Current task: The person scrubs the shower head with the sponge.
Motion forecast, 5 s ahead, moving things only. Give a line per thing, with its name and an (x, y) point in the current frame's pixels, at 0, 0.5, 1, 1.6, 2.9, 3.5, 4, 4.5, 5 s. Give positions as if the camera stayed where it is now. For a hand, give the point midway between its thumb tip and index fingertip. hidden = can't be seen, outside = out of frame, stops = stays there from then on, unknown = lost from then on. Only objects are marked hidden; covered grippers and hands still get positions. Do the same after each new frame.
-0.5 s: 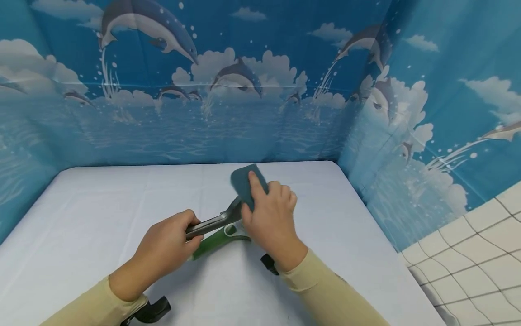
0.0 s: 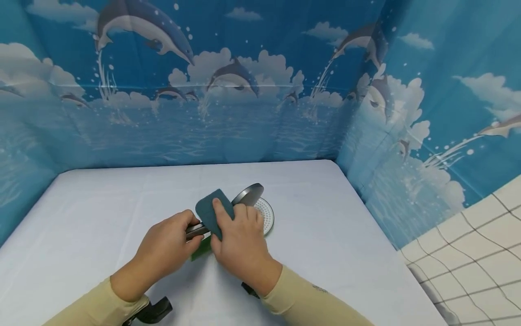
dark gray metallic shower head: (238, 202) (218, 217) (229, 196) (222, 205) (217, 203) (217, 206) (217, 208) (217, 211) (230, 190)
teal scrubbing sponge: (215, 211) (233, 198) (210, 213) (259, 178) (251, 180) (249, 181) (243, 182) (231, 189) (215, 201)
left hand: (208, 234) (208, 230) (205, 219) (201, 225) (198, 229) (196, 233) (198, 234) (199, 235) (203, 234)
right hand: (224, 214) (238, 204) (218, 217) (269, 176) (262, 178) (254, 181) (248, 183) (240, 190) (227, 202)

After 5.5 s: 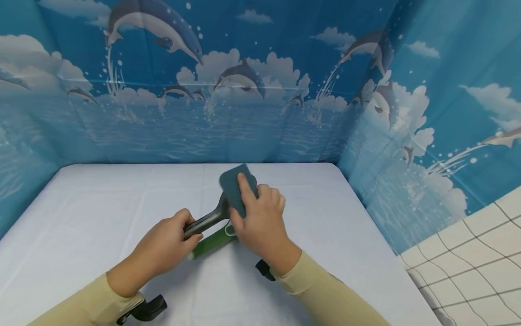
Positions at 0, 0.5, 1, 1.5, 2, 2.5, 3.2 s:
dark gray metallic shower head: (221, 210) (221, 210) (206, 199) (198, 199) (196, 205) (196, 207) (195, 209)
teal scrubbing sponge: (238, 187) (254, 180) (271, 180) (286, 188) (289, 199) (289, 207) (290, 208)
left hand: (205, 234) (204, 233) (194, 223) (189, 218) (189, 223) (189, 227) (186, 232)
right hand: (243, 191) (260, 181) (279, 178) (296, 188) (300, 201) (300, 210) (299, 210)

